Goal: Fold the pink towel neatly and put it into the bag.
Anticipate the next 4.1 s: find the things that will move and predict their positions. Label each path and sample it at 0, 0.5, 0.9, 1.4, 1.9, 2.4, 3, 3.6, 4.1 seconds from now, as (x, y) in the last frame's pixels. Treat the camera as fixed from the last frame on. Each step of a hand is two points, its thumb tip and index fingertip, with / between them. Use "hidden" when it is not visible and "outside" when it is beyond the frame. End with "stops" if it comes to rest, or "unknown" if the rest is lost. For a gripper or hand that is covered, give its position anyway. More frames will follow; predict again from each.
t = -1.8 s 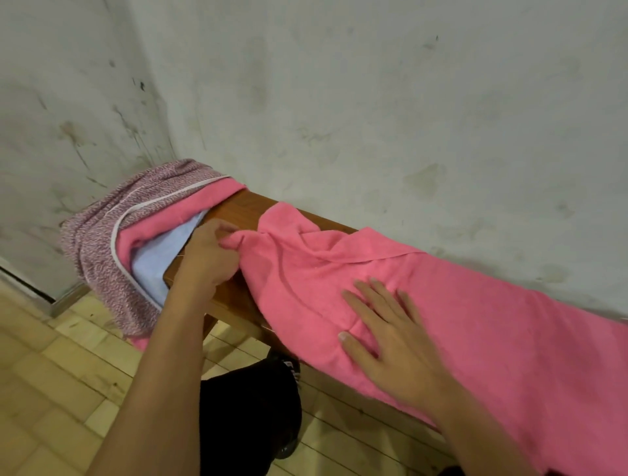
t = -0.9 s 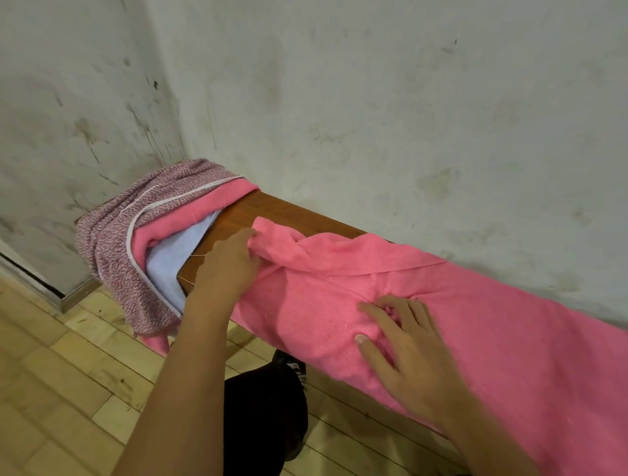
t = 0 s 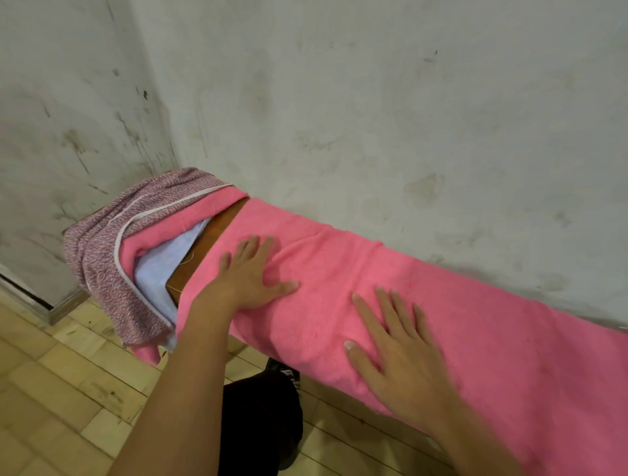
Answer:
pink towel: (422, 334) (414, 329) (399, 336) stops
left hand: (298, 282)/(272, 234) (291, 274)/(266, 220) (295, 263)/(270, 227) (377, 298)/(352, 250) (380, 306)/(355, 254) (379, 330)/(354, 265) (339, 270)/(300, 233) (276, 257)/(247, 236) (252, 252)/(238, 227)
right hand: (350, 341)/(358, 292) (392, 328)/(389, 288) (400, 345)/(405, 295) (464, 338)/(461, 305) (543, 369)/(549, 328) (544, 396)/(558, 346) (500, 346)/(506, 305) (400, 325)/(402, 284) (398, 326)/(405, 282)

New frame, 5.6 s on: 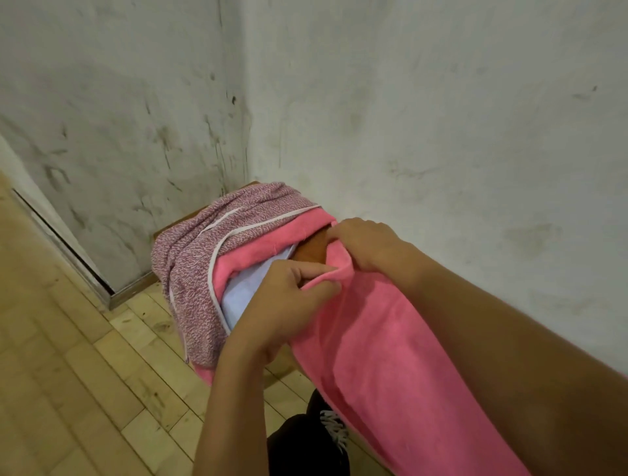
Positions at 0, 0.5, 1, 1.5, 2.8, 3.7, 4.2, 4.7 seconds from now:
pink towel: (407, 378) (418, 369) (399, 346) (406, 344) (486, 428) (513, 386) (545, 407) (548, 406)
left hand: (337, 285)/(354, 276) (311, 296)/(315, 292) (225, 268)/(239, 253) (256, 227)/(271, 208) outside (587, 459)/(567, 434) (497, 430)/(536, 451) (493, 406)/(518, 404)
right hand: (332, 245)/(323, 241) (396, 219)/(377, 224) (343, 201)/(335, 184) (351, 157)/(343, 155) outside outside outside outside

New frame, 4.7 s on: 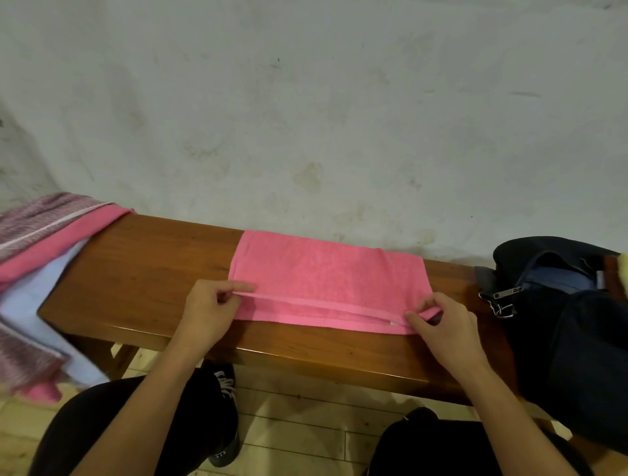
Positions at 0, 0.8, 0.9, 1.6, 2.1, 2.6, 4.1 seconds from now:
left hand: (241, 292)/(256, 284) (232, 297)/(234, 307) (231, 296)/(232, 306) (230, 311)/(229, 307) (239, 320)/(240, 311) (234, 331)/(244, 316) (206, 298)/(218, 293)
right hand: (403, 315)/(415, 315) (431, 305)/(427, 301) (427, 308)/(425, 306) (427, 321)/(426, 320) (430, 324)/(428, 322) (433, 341)/(433, 331) (438, 309)/(438, 314)

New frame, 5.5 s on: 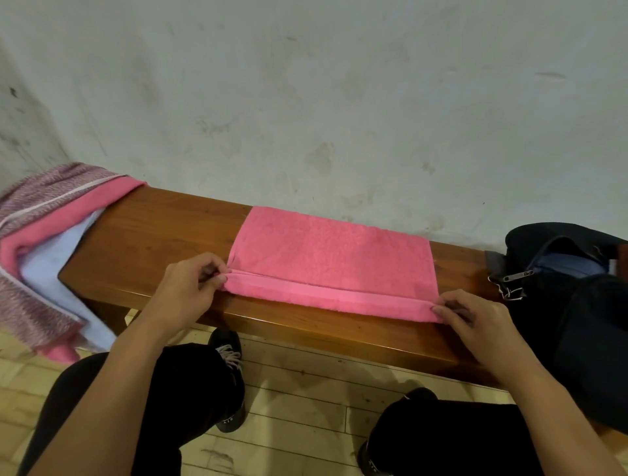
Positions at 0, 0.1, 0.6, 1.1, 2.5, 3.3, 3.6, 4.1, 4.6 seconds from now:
pink towel: (336, 265) (336, 265) (335, 266) (341, 276) (340, 299) (347, 291) (348, 280) stops
left hand: (226, 280)/(231, 275) (225, 279)/(231, 275) (228, 288)/(240, 274) (231, 262)/(235, 263) (241, 263)/(247, 268) (253, 222)/(258, 222) (259, 213)/(261, 219) (265, 218)/(264, 220) (266, 217)/(265, 215)
right hand: (432, 316)/(430, 310) (430, 315)/(429, 310) (432, 322)/(430, 310) (455, 297)/(454, 296) (450, 273)/(445, 276) (463, 255)/(457, 256) (446, 239)/(442, 248) (431, 250)/(432, 248) (440, 255)/(425, 253)

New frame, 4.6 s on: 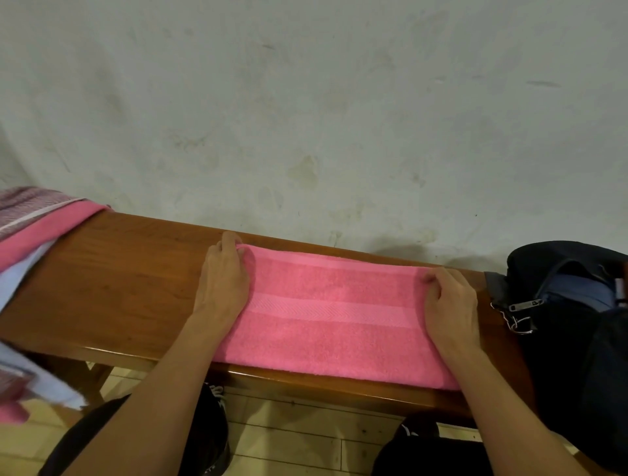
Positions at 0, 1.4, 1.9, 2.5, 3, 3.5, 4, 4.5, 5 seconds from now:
left hand: (243, 246)/(242, 243) (306, 265)/(297, 245) (305, 277)/(296, 244) (261, 277)/(242, 247) (221, 317)/(209, 309) (220, 324)/(214, 330) (225, 325)/(226, 336) (211, 314)/(197, 352) (196, 315)/(191, 349)
right hand: (438, 281)/(422, 279) (364, 276)/(373, 265) (361, 292)/(367, 259) (452, 293)/(443, 274) (443, 342)/(448, 347) (434, 360)/(445, 354) (439, 348)/(448, 353) (446, 349)/(448, 357) (454, 347)/(454, 354)

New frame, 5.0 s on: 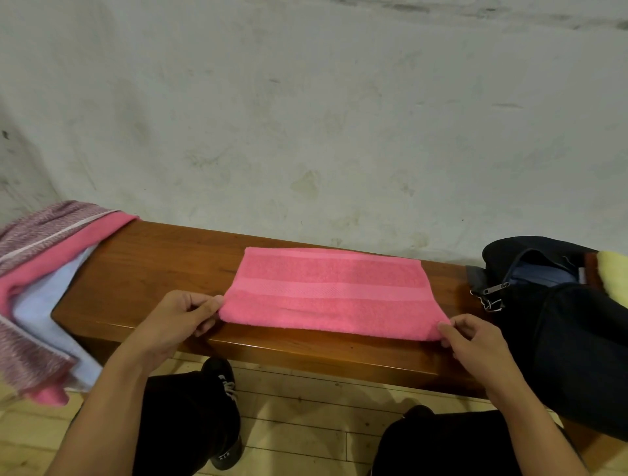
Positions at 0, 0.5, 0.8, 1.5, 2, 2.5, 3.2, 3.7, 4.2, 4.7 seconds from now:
left hand: (221, 298)/(219, 324) (232, 300)/(238, 302) (239, 304)/(242, 309) (231, 299)/(238, 308) (232, 312)/(228, 300) (240, 304)/(249, 298) (253, 251)/(245, 248) (250, 240)/(249, 245) (279, 251)/(271, 231) (336, 286)/(328, 258)
right hand: (436, 323)/(436, 329) (438, 318)/(440, 324) (434, 319)/(435, 323) (437, 325)/(440, 326) (438, 332)/(443, 328) (430, 333)/(432, 328) (415, 271)/(421, 271) (414, 262)/(417, 263) (390, 265)/(400, 244) (341, 287)/(345, 258)

